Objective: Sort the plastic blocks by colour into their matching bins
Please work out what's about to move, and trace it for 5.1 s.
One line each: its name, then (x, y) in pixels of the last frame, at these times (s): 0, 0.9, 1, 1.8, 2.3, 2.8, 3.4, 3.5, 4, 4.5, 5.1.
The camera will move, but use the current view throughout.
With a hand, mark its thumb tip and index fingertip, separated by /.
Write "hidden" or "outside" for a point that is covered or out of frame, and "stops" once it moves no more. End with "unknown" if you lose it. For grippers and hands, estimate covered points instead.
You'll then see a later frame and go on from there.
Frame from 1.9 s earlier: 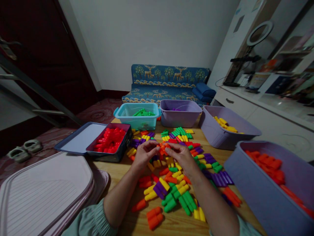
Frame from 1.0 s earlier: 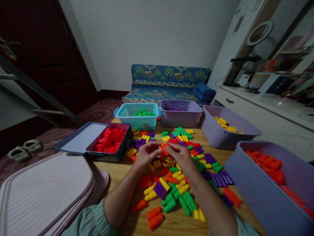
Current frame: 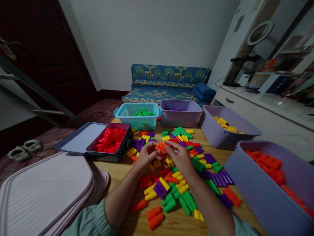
orange plastic blocks: (161, 148) (165, 145) (165, 145) (164, 147) (163, 146) (162, 147) (164, 149) (164, 149) (162, 146) (165, 148) (270, 133)
left hand: (162, 151)/(161, 149) (160, 148)/(158, 146) (160, 148)/(159, 146) (159, 147)/(162, 149) (163, 150)/(163, 148) (162, 150)/(164, 147) (161, 148)/(164, 150) (161, 147)/(163, 151) (158, 144)/(160, 146) (161, 147)/(164, 143) (159, 149)/(161, 146)
right hand: (165, 146)/(163, 141) (170, 143)/(169, 141) (169, 144)/(169, 141) (166, 147)/(167, 143) (164, 149)/(167, 144) (164, 150)/(167, 140) (161, 154)/(162, 145) (160, 153)/(163, 146) (162, 151)/(164, 144) (161, 153)/(162, 149) (277, 131)/(257, 128)

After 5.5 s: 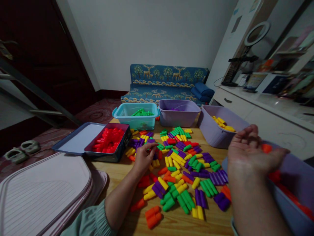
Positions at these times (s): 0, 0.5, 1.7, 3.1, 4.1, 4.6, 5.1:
orange plastic blocks: (266, 149) (265, 159) stops
purple plastic blocks: hidden hidden hidden (159, 150) (161, 146) (161, 143) (161, 147)
left hand: (155, 147)/(158, 145) (147, 149)/(144, 140) (149, 152)/(156, 143) (155, 144)/(154, 140) (158, 146)/(158, 138) (155, 144)/(155, 137) (158, 147)/(157, 141)
right hand: (290, 148)/(265, 136) (174, 148)/(173, 145) (164, 156)/(158, 141) (158, 154)/(158, 142) (162, 147)/(163, 146) (166, 143)/(168, 143) (161, 151)/(162, 143)

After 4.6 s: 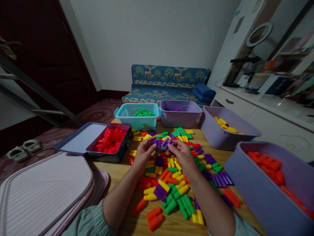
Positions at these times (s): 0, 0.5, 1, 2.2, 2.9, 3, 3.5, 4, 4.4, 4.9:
purple plastic blocks: (162, 144) (163, 148) (164, 146) (166, 148) (177, 102) (178, 101) hidden hidden hidden hidden
left hand: (157, 145)/(156, 137) (160, 147)/(159, 141) (161, 149)/(160, 142) (163, 149)/(162, 143) (169, 100)/(171, 101) (171, 97)/(173, 99) (165, 132)/(164, 129) (166, 160)/(172, 151) (166, 159)/(171, 153) (165, 156)/(167, 151)
right hand: (168, 144)/(169, 144) (162, 152)/(164, 143) (164, 150)/(168, 147) (163, 151)/(165, 147) (179, 99)/(180, 103) (180, 97)/(180, 100) (185, 122)/(186, 121) (169, 159)/(165, 155) (169, 157)/(166, 155) (173, 153)/(169, 151)

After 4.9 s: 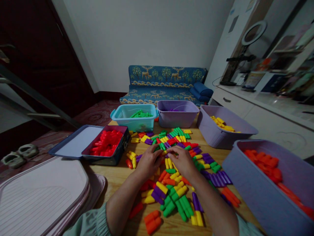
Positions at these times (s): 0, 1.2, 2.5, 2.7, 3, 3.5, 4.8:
red plastic blocks: hidden (188, 146) (170, 151) (166, 155) (162, 150) (150, 150) (156, 149)
left hand: (162, 157)/(165, 152) (162, 157)/(164, 153) (163, 152)/(161, 141) (163, 151)/(164, 148) (153, 142)/(152, 142) (157, 145)/(155, 143) (156, 146)/(157, 142)
right hand: (170, 154)/(166, 152) (188, 150)/(185, 144) (174, 147)/(171, 150) (167, 152)/(165, 151) (170, 149)/(170, 149) (166, 153)/(162, 147) (160, 156)/(161, 140)

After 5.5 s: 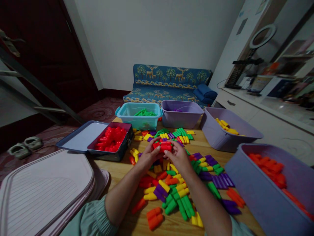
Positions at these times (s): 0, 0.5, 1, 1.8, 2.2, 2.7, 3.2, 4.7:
red plastic blocks: (163, 147) (162, 147) (162, 146) (125, 126) (121, 130) (115, 135) stops
purple ridged plastic block: hidden hidden hidden hidden hidden hidden (225, 180) (216, 179)
left hand: (162, 146)/(161, 139) (151, 137)/(161, 137) (165, 148)/(165, 140) (128, 127)/(123, 122) unknown
right hand: (165, 150)/(166, 142) (164, 151)/(164, 143) (166, 149)/(166, 141) (171, 143)/(173, 135) (179, 138)/(180, 132) (191, 156)/(188, 154) (174, 162)/(169, 153) (215, 191)/(220, 173)

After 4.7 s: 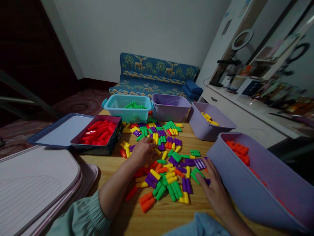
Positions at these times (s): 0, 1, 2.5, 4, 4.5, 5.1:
purple ridged plastic block: (200, 164) (184, 139) stops
small purple plastic block: hidden hidden (162, 145) (164, 140) (167, 139) (165, 140)
left hand: (155, 152)/(158, 147) (153, 149)/(156, 146) (145, 155)/(147, 149) (151, 138)/(150, 135) (149, 153)/(153, 148) (144, 160)/(152, 151)
right hand: (199, 173)/(203, 158) (163, 159)/(161, 144) (160, 147)/(162, 142) (160, 142)/(158, 139) (164, 138)/(164, 137) (161, 140)/(160, 137)

